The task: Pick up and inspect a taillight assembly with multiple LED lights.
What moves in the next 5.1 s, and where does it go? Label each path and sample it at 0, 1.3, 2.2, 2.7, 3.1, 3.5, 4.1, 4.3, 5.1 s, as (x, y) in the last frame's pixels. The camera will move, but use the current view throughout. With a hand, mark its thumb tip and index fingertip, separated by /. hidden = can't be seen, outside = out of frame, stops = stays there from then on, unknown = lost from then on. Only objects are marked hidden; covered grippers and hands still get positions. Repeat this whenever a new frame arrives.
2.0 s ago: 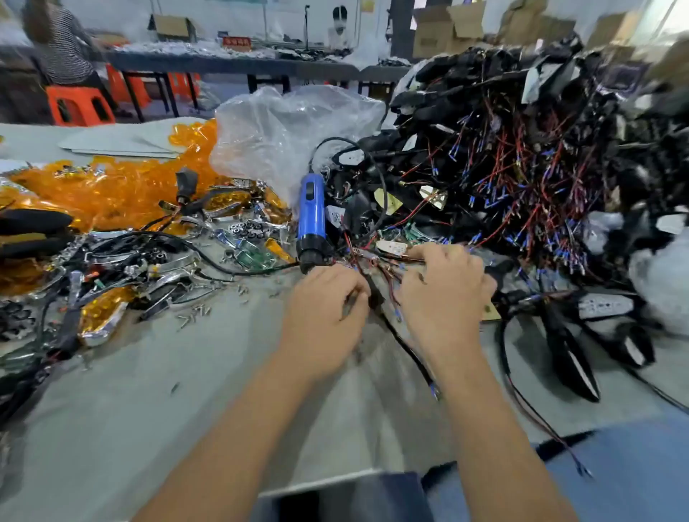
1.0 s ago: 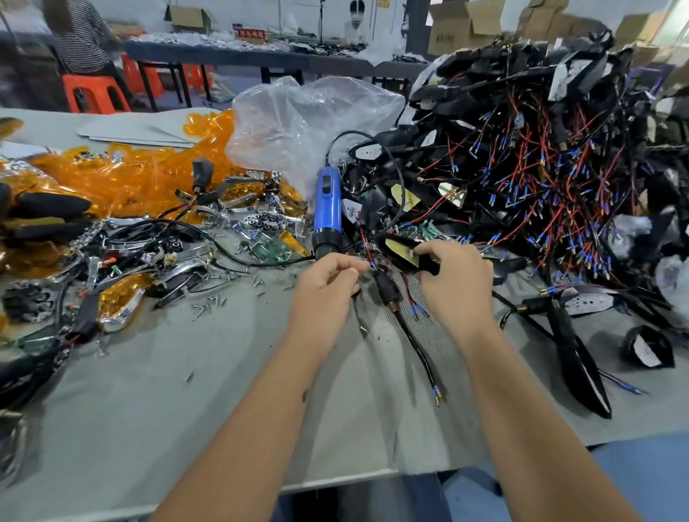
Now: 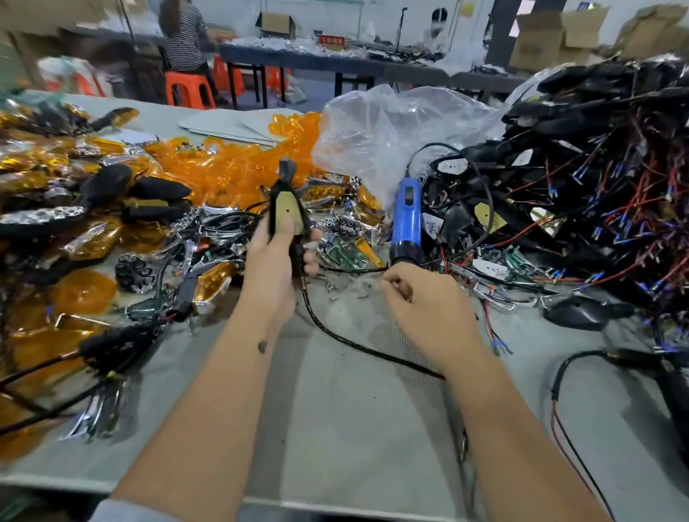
black taillight housing with cable: (286, 217) (340, 235) (361, 253) (350, 244) (298, 223) (287, 221) (306, 230) (318, 234) (329, 229)
chrome multi-LED reflector: (340, 226) (340, 226) (340, 226) (340, 226) (340, 226) (340, 226) (343, 230) (361, 210) (375, 222)
left hand: (288, 218)/(299, 212) (326, 223)/(355, 234) (355, 252)/(368, 257) (355, 243)/(350, 249) (305, 224)/(310, 220) (293, 222)/(298, 216) (312, 230)/(321, 233) (323, 237)/(329, 234) (332, 229)/(337, 219)
right hand: (383, 281)/(381, 284) (346, 231)/(344, 200) (374, 239)/(369, 223) (363, 232)/(369, 222) (363, 269)/(371, 268) (357, 243)/(350, 233) (349, 233)/(347, 226) (361, 215)/(362, 206) (375, 231)/(378, 225)

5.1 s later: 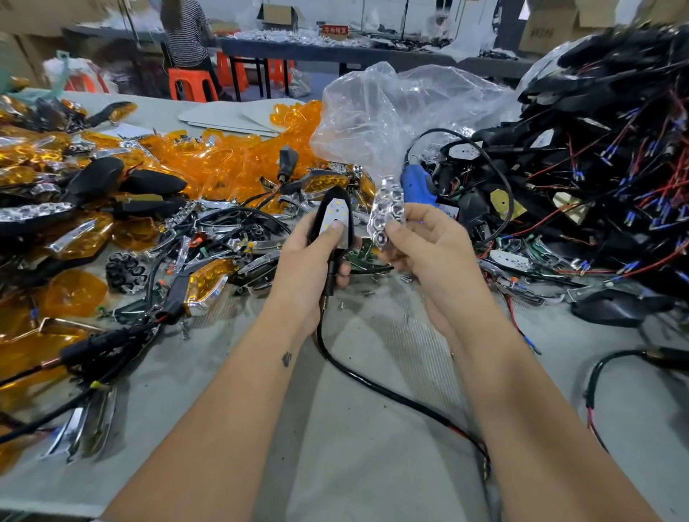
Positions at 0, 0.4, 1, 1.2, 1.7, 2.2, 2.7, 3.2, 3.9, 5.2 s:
black taillight housing with cable: (335, 221) (345, 225) (347, 247) (348, 248) (352, 249) (358, 248) (365, 255) (372, 251) (313, 216) (300, 206)
chrome multi-LED reflector: (385, 212) (380, 209) (361, 229) (363, 230) (365, 231) (371, 228) (376, 241) (380, 242) (305, 199) (289, 192)
left hand: (338, 221)/(343, 210) (344, 219)/(355, 224) (317, 208)/(369, 217) (324, 209)/(372, 219) (356, 216)/(378, 231) (365, 231)/(365, 222) (374, 233)/(391, 223) (392, 250)/(396, 213) (319, 210)/(321, 191) (313, 205)/(304, 179)
right hand: (386, 222)/(389, 215) (384, 211)/(383, 218) (365, 229)/(373, 219) (367, 231)/(372, 219) (366, 228)/(382, 214) (366, 230)/(392, 215) (384, 216)/(379, 216) (399, 206)/(385, 202) (323, 316)/(342, 325) (346, 291)/(349, 292)

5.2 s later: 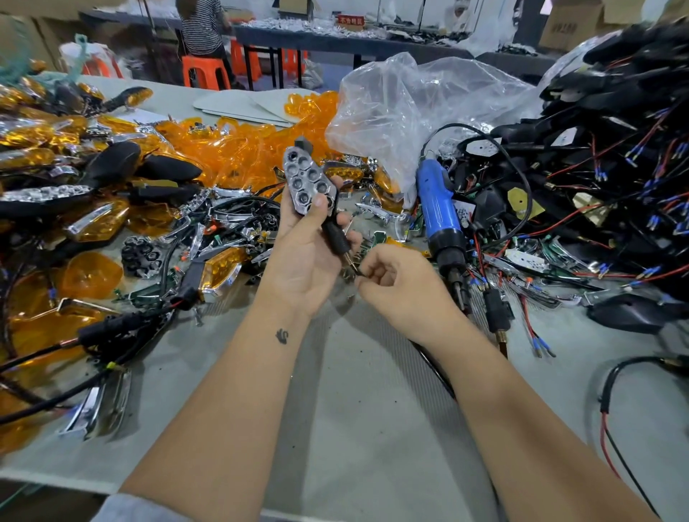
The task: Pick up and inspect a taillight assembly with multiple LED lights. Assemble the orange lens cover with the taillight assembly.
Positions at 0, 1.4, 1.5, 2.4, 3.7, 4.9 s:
black taillight housing with cable: (315, 196) (330, 204) (328, 205) (327, 214) (297, 203) (297, 177)
chrome multi-LED reflector: (306, 181) (323, 190) (322, 191) (334, 207) (297, 194) (302, 151)
spare black light housing: (304, 146) (304, 146) (304, 146) (304, 146) (304, 146) (320, 142)
left hand: (329, 195)/(320, 169) (338, 204)/(330, 179) (334, 205)/(330, 183) (335, 226)/(331, 204) (310, 205)/(295, 192) (299, 169)/(316, 183)
right hand: (357, 283)/(362, 284) (353, 285)/(363, 264) (352, 280)/(356, 268) (371, 227)/(363, 222) (350, 168)/(346, 158) (339, 149)/(343, 158)

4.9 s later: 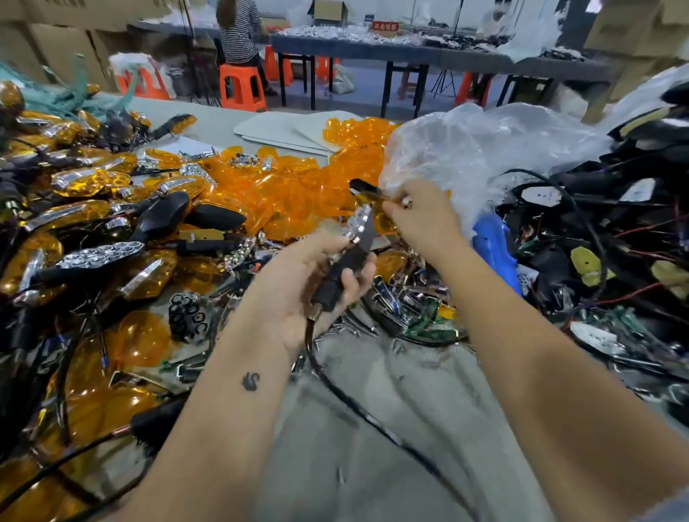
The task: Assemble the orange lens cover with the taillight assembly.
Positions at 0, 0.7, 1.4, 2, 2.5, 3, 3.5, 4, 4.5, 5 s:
black taillight housing with cable: (351, 253) (372, 301) (361, 298) hidden hidden hidden hidden hidden hidden hidden
chrome multi-LED reflector: (357, 226) (386, 297) (373, 297) hidden hidden hidden hidden hidden hidden hidden
orange lens cover: hidden (442, 300) (456, 295) (404, 289) (381, 277) (401, 286) (418, 305) (410, 300) (412, 293) (432, 282)
chrome trim strip: hidden hidden hidden hidden (436, 290) (463, 306) (458, 282) (474, 286) (466, 288) (472, 300)
spare black light housing: (367, 193) (378, 205) stops
left hand: (354, 248)/(370, 257) (381, 304)/(371, 277) (365, 300)/(355, 272) (377, 275)/(394, 280) (357, 297)/(355, 292) (388, 305)/(404, 268) (412, 303)/(411, 267) (409, 300)/(405, 267) (407, 290)/(413, 276) (427, 310)/(409, 283)
right hand: (387, 201)/(391, 209) (452, 305)/(445, 309) (466, 292)/(462, 292) (436, 305)/(420, 302) (431, 309)/(423, 298) (463, 293)/(473, 287) (453, 296)/(471, 291) (456, 295)/(485, 264) (453, 295)/(464, 276) (476, 282)/(461, 293)

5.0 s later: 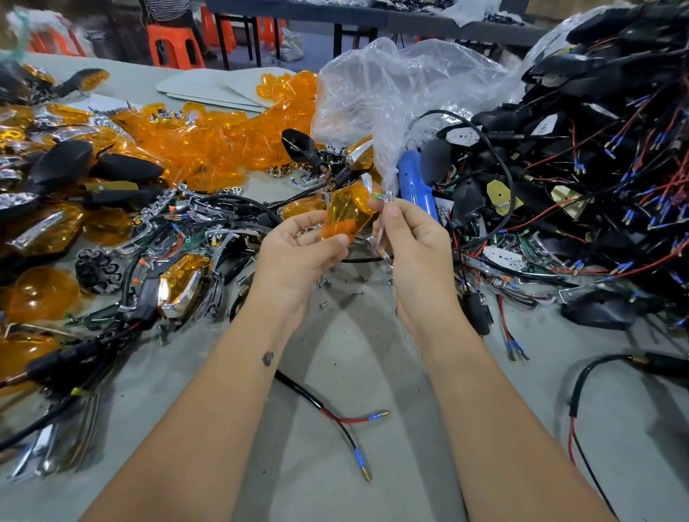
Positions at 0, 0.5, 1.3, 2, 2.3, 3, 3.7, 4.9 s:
orange lens cover: (349, 211) (345, 224) (344, 227) (342, 229) (340, 230) (336, 225) (328, 221) (337, 218)
chrome trim strip: (381, 221) (368, 227) (353, 225) (347, 226) hidden hidden (333, 220) (338, 219)
left hand: (345, 239)/(327, 215) (330, 217)/(326, 209) (336, 234)/(338, 206) (327, 226)/(339, 206) (345, 230)/(340, 206) (340, 228)/(345, 211) (322, 208)/(330, 207) (353, 231)/(351, 198)
right hand: (386, 205)/(368, 212) (365, 215)/(360, 215) (358, 223)/(352, 223) (352, 228)/(349, 230) (352, 228)/(350, 238) (349, 230)/(355, 244) (343, 220)/(344, 227) (328, 248)/(336, 202)

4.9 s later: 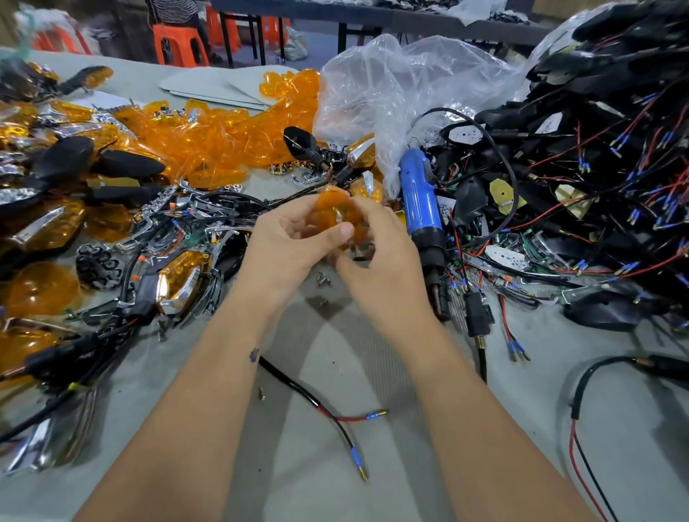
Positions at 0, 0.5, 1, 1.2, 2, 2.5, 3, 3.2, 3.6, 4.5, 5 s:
black taillight housing with cable: hidden (290, 231) (299, 230) (293, 211) (320, 241) (321, 241) (317, 241) (319, 229) (332, 230) (326, 264) (341, 249)
chrome multi-LED reflector: hidden (300, 229) (313, 229) (296, 199) hidden hidden hidden hidden hidden hidden hidden
orange lens cover: (337, 215) (374, 203) (375, 201) (366, 204) (331, 221) (330, 222) (327, 223) (334, 229) (350, 225) (338, 244) hidden
chrome trim strip: (338, 216) (383, 206) (387, 205) (380, 203) (342, 215) (342, 218) (341, 223) (343, 231) (357, 226) hidden hidden
left hand: (353, 229)/(351, 195) (294, 220)/(279, 212) (307, 236)/(293, 215) (300, 205)/(304, 198) (308, 205)/(345, 210) (311, 203)/(347, 205) (329, 213)/(343, 209) (328, 218)/(341, 211) (324, 212)/(352, 206) (326, 189)/(338, 226) (327, 195)/(361, 219)
right hand: (328, 246)/(336, 199) (364, 214)/(369, 204) (369, 215)/(367, 199) (368, 214)/(378, 190) (341, 229)/(338, 197) (338, 225)/(341, 196) (334, 237)/(329, 213) (304, 269)/(310, 224) (313, 248)/(324, 231) (312, 247)/(328, 283) (343, 217)/(313, 253)

